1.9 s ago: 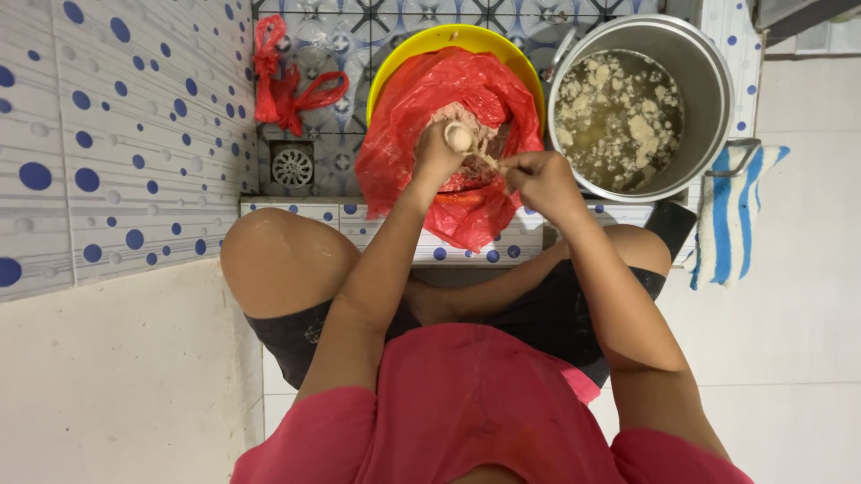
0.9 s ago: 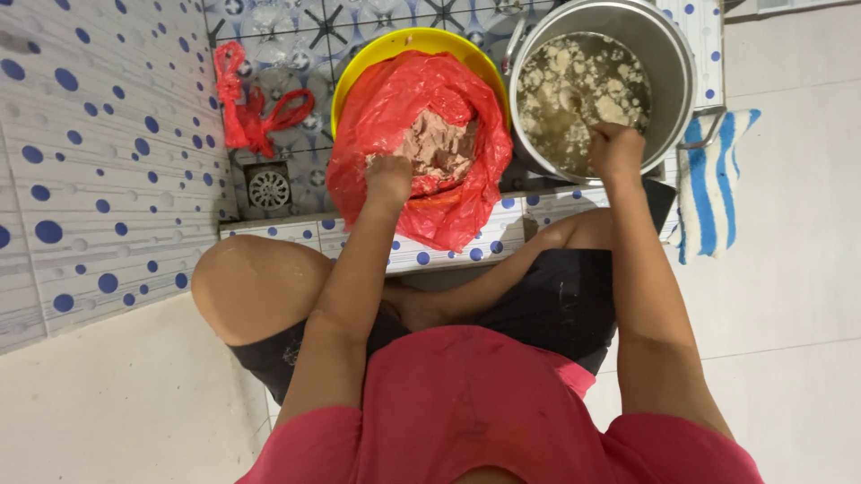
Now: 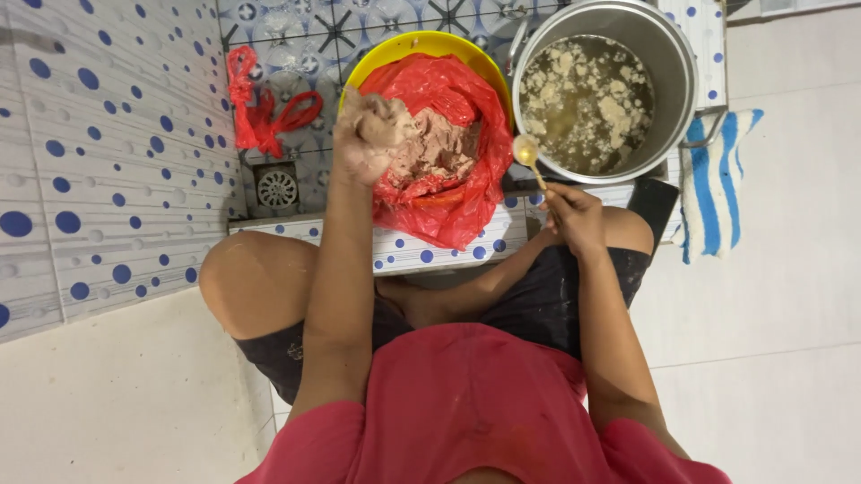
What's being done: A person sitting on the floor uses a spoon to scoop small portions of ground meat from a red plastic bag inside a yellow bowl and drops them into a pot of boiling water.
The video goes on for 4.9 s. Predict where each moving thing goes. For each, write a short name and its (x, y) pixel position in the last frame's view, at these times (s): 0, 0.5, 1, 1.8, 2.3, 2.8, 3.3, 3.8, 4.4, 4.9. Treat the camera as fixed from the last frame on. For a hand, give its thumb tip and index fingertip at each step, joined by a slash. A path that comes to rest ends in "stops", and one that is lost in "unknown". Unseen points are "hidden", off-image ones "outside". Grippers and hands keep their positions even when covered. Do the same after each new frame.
raw meatball: hidden hidden hidden (413, 121) (399, 117) (388, 115) (376, 114) (388, 115) stops
left hand: (360, 98)/(372, 106) (439, 121)/(427, 123) (411, 103)/(428, 132) (450, 133)/(427, 125) (434, 126)/(420, 116) (373, 92)/(380, 120) (417, 119)/(396, 119) (423, 123)/(413, 105) (407, 105)/(409, 125) (426, 129)/(413, 124)

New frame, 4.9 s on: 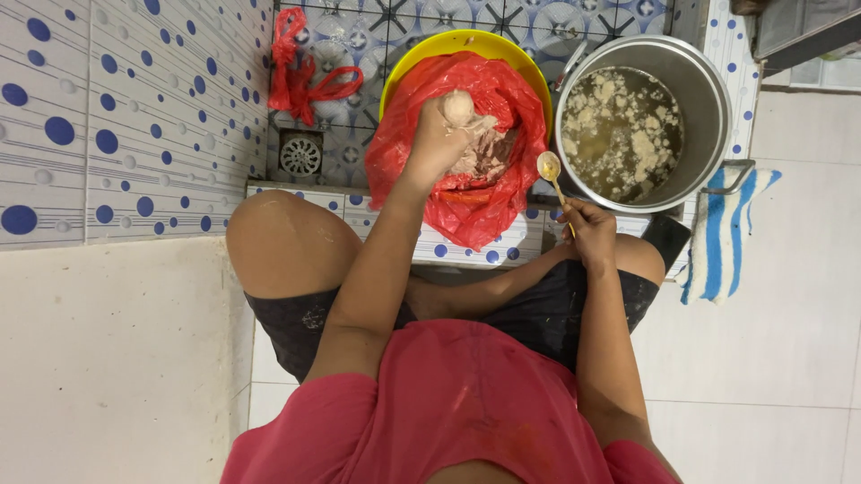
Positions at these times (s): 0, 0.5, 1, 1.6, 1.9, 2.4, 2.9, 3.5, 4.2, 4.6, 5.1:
gold metal spoon: (558, 188) (564, 150) (514, 118) (504, 159) (553, 150) (611, 152) (571, 159) (522, 179) (532, 201) (527, 196) (529, 194)
raw meatball: (457, 108) (468, 110) (471, 117) (480, 135) (537, 124) hidden hidden hidden hidden hidden hidden
left hand: (489, 124)/(478, 117) (506, 123)/(493, 110) (509, 142)/(500, 128) (478, 136)/(476, 135) (474, 136)/(469, 133) (472, 138)/(468, 133) (506, 113)/(484, 123) (534, 148)/(524, 139) (504, 128)/(487, 124) (493, 99)/(501, 121) (507, 129)/(496, 125)
right hand: (568, 205)/(565, 200) (579, 174)/(577, 164) (544, 148)/(534, 135) (518, 176)/(509, 169) (575, 175)/(565, 171) (620, 168)/(617, 163) (588, 178)/(583, 172) (540, 200)/(532, 191) (545, 218)/(541, 211) (538, 212)/(533, 206) (538, 210)/(534, 205)

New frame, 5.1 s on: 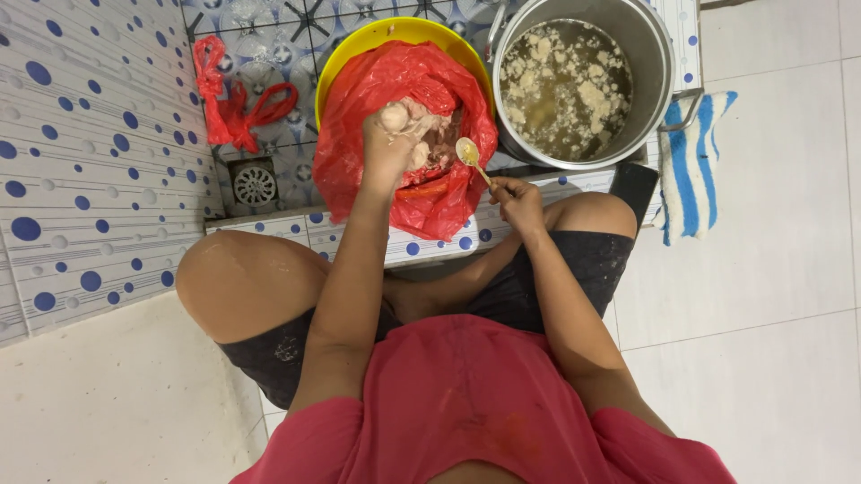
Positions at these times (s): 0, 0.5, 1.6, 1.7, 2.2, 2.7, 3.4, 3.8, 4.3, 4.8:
gold metal spoon: (482, 172) (482, 172) (481, 172) (480, 172) (480, 173) (482, 171) (442, 116) (436, 133) (461, 156) (557, 118)
raw meatball: (394, 117) hidden (399, 115) (396, 115) (399, 113) (400, 113) (403, 118) (411, 119) (434, 134) (540, 108)
left hand: (432, 115)/(420, 114) (431, 114)/(424, 107) (427, 128)/(420, 122) (427, 128)/(417, 127) (438, 122)/(422, 101) (437, 121)/(421, 115) (441, 134)/(429, 122) (432, 135)/(424, 120) (418, 141)/(419, 138) (411, 145)/(414, 134)
right hand: (494, 186)/(489, 181) (494, 183)/(488, 182) (493, 182)/(486, 183) (493, 182)/(486, 183) (493, 184)/(487, 182) (496, 182)/(490, 180) (481, 146)/(468, 129) (464, 156)/(452, 145) (489, 168)/(478, 161) (570, 128)/(562, 123)

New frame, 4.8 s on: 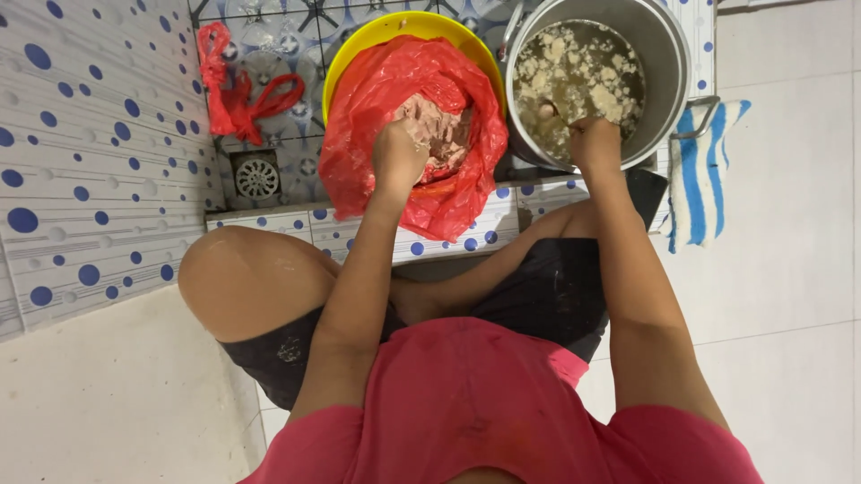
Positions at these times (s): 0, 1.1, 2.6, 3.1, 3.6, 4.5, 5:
gold metal spoon: (564, 122) (480, 172) (506, 176) stops
raw meatball: hidden hidden (332, 110) (344, 111) (357, 112) (403, 123) (412, 128)
left hand: (415, 146)/(419, 135) (473, 143)/(468, 134) (361, 114)/(345, 123) (319, 89)/(315, 94) (391, 107)/(377, 123) (433, 131)/(427, 128) (447, 143)/(434, 130)
right hand: (576, 133)/(568, 127) (496, 187)/(487, 178) (516, 192)/(509, 188) stops

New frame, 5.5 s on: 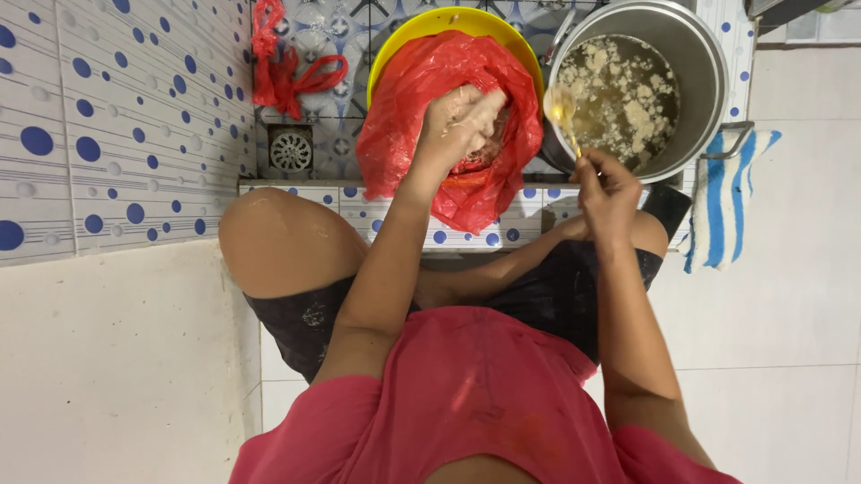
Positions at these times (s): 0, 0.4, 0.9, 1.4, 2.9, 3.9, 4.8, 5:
gold metal spoon: (570, 134) (525, 109) (505, 131) (523, 158) (525, 165) (590, 170) (711, 214) (704, 215)
raw meatball: (471, 110) (474, 113) (472, 116) (504, 134) hidden hidden hidden hidden
left hand: (496, 103)/(494, 115) (510, 133)/(497, 119) (491, 132)/(485, 117) (471, 140)/(472, 137) (521, 133)/(519, 133) (500, 134)/(486, 121) (478, 131)/(473, 108) (470, 138)/(468, 111)
right hand: (582, 161)/(581, 150) (556, 144)/(549, 129) (529, 158)/(519, 148) (550, 177)/(539, 181) (547, 169)/(536, 166) (593, 190)/(589, 187) (702, 234)/(701, 227) (693, 235)/(694, 228)

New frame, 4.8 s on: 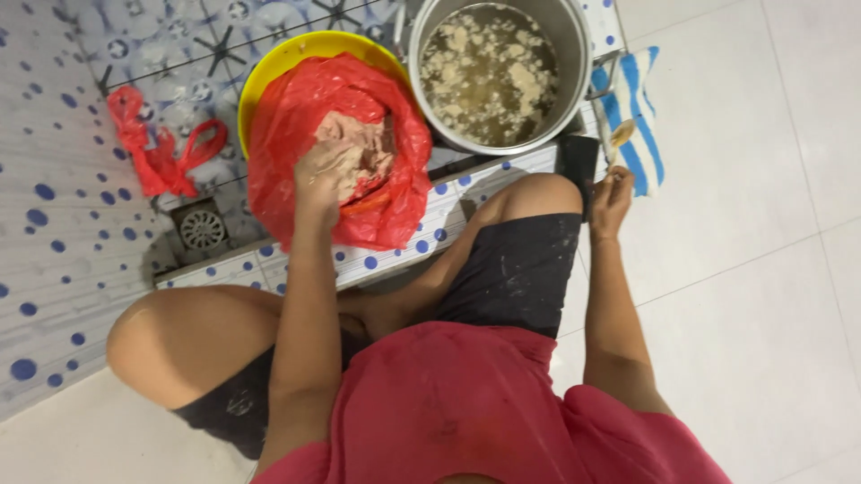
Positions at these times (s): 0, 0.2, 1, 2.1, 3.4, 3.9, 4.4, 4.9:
gold metal spoon: (613, 153) (607, 156) (649, 139) (435, 170) (430, 170) (427, 171) (424, 162) (350, 148)
left hand: (353, 159)/(339, 139) (349, 167)/(338, 142) (348, 154)/(344, 167) (359, 159)/(344, 138) (375, 154)/(349, 147) (369, 157)/(357, 136) (356, 145)/(347, 159) (370, 155)/(350, 146)
right hand: (612, 175)/(610, 169) (605, 179)/(604, 172) (630, 171)/(627, 160) (446, 189)/(440, 184) (443, 190)/(440, 188) (438, 189)/(436, 189) (437, 182)/(436, 179) (395, 163)/(379, 158)

